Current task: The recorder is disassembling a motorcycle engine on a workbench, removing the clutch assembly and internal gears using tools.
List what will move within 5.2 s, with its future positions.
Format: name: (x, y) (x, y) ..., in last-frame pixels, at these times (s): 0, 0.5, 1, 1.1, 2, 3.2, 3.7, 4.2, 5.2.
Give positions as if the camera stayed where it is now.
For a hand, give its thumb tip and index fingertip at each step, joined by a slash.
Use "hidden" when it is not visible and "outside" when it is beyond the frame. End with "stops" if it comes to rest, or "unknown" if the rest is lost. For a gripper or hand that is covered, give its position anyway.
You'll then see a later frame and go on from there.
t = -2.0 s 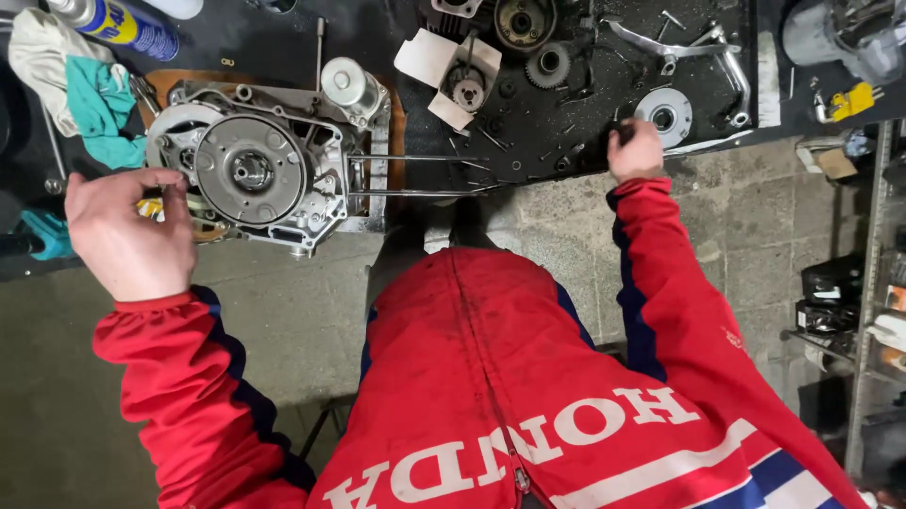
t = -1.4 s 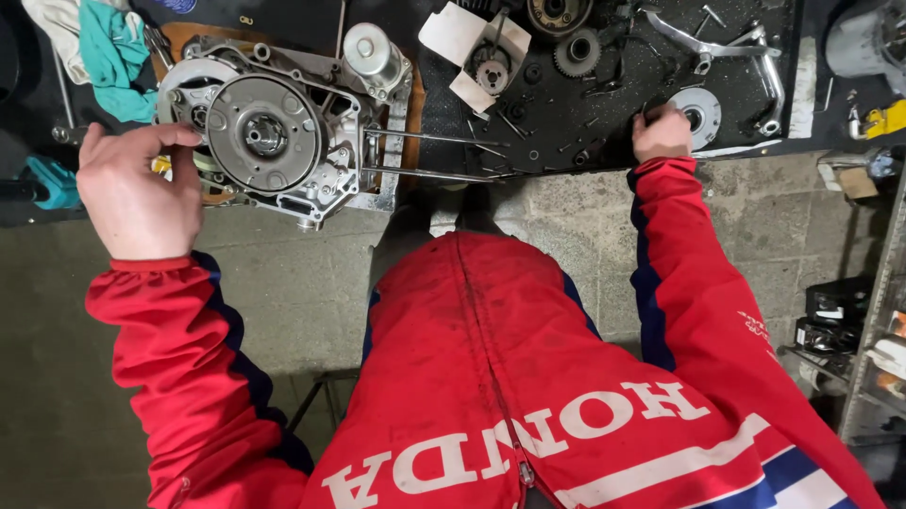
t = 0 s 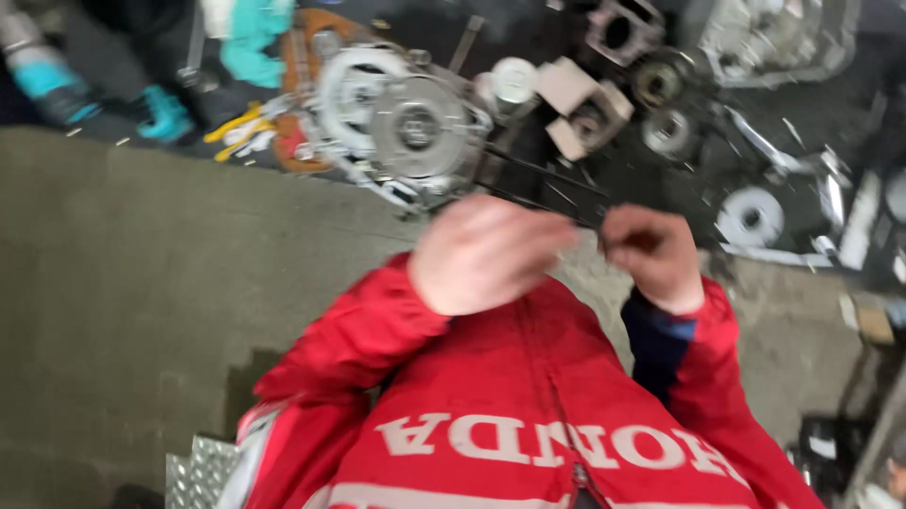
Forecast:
small metal clutch fitting: hidden (490, 237) (335, 160) (334, 155) (358, 125) hidden hidden hidden hidden
left hand: (529, 251)/(560, 227) (464, 252)/(482, 230) (341, 164)/(329, 148) (340, 157)/(327, 142) (357, 139)/(355, 135) (342, 143)/(337, 120) (334, 145)/(331, 121) (331, 144)/(322, 116) (319, 126)/(318, 103)
right hand: (613, 252)/(613, 236) (499, 240)/(508, 234) (408, 184)/(410, 82) (419, 188)/(402, 91) (461, 210)/(445, 140) (556, 191)/(571, 165) (557, 192)/(572, 166) stops

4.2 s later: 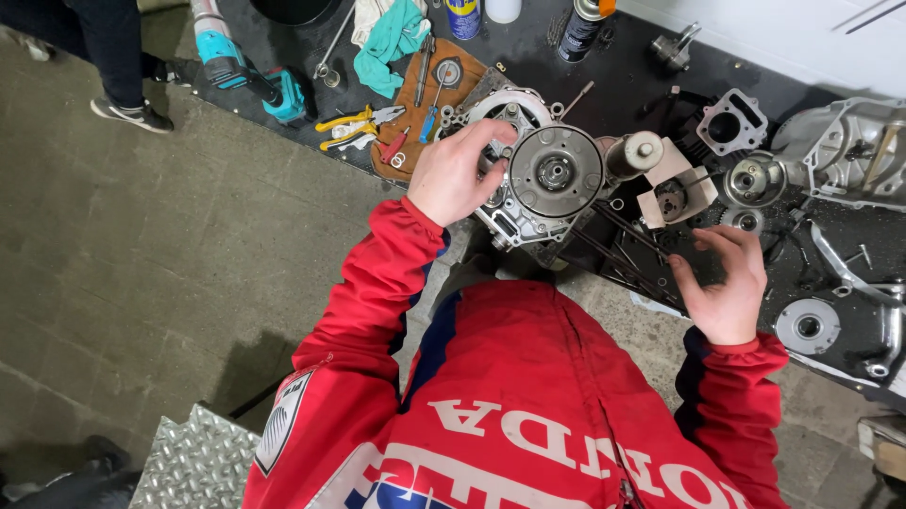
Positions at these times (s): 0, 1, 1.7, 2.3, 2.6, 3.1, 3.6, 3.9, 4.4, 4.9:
left hand: (500, 160)/(508, 135) (495, 142)/(506, 123) (508, 156)/(514, 137) (509, 163)/(521, 142) (509, 159)/(516, 141) (515, 156)/(511, 148) (512, 161)/(511, 151) (509, 163)/(513, 151) (510, 159)/(503, 154) (512, 162)/(515, 153)

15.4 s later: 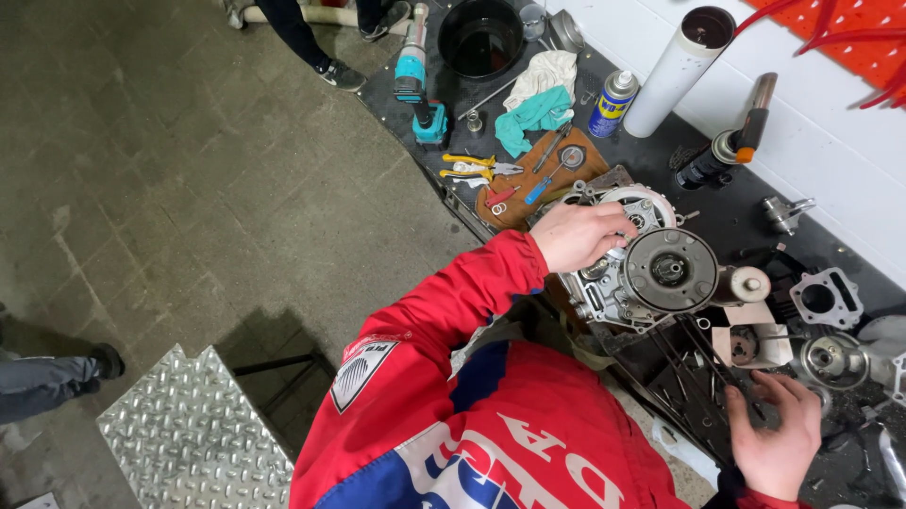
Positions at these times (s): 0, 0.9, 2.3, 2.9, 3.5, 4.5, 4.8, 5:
small metal clutch fitting: hidden (626, 213) (660, 257) hidden hidden (665, 261) stops
left hand: (625, 244)/(630, 238) (622, 219)/(621, 209) (634, 283)/(650, 265) (638, 282)/(655, 269) (639, 287)/(662, 270) (639, 286)/(662, 272) (637, 287)/(656, 273) (640, 287)/(662, 266)
right hand: (733, 391)/(757, 379) (735, 403)/(758, 392) (640, 314)/(672, 254) (636, 323)/(674, 252) (634, 326)/(674, 254) stops

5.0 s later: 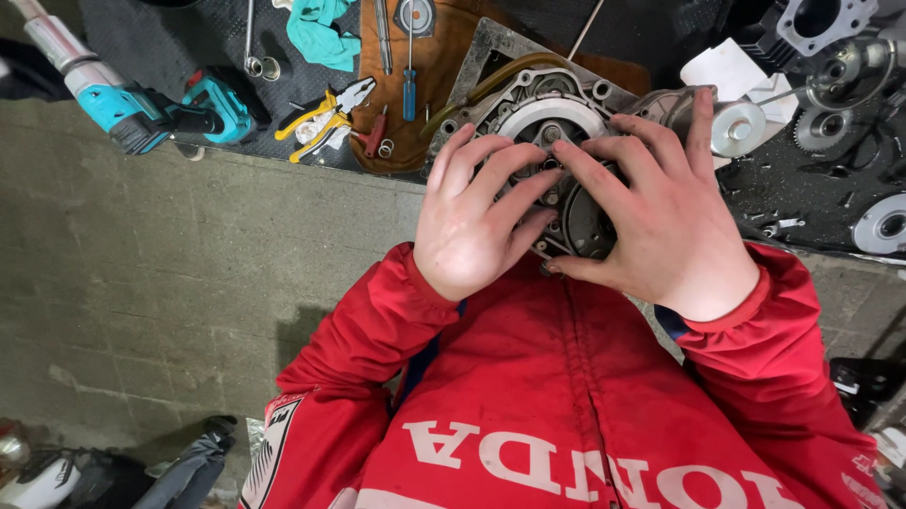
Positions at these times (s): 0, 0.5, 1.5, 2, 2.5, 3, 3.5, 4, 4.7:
teal and white rag: (323, 31) (323, 31) outside (426, 414) (443, 355) (385, 358) (375, 342) (397, 270) (340, 362)
left hand: (541, 211)/(551, 177) (519, 182)/(524, 141) unknown
right hand: (559, 265)/(557, 144) (565, 269)/(581, 136) (582, 266)/(606, 235) (484, 408)/(467, 369) (466, 365)/(448, 345) (345, 385)/(328, 368) (344, 358)/(317, 346) (350, 413)/(312, 430) (345, 370)/(321, 389)

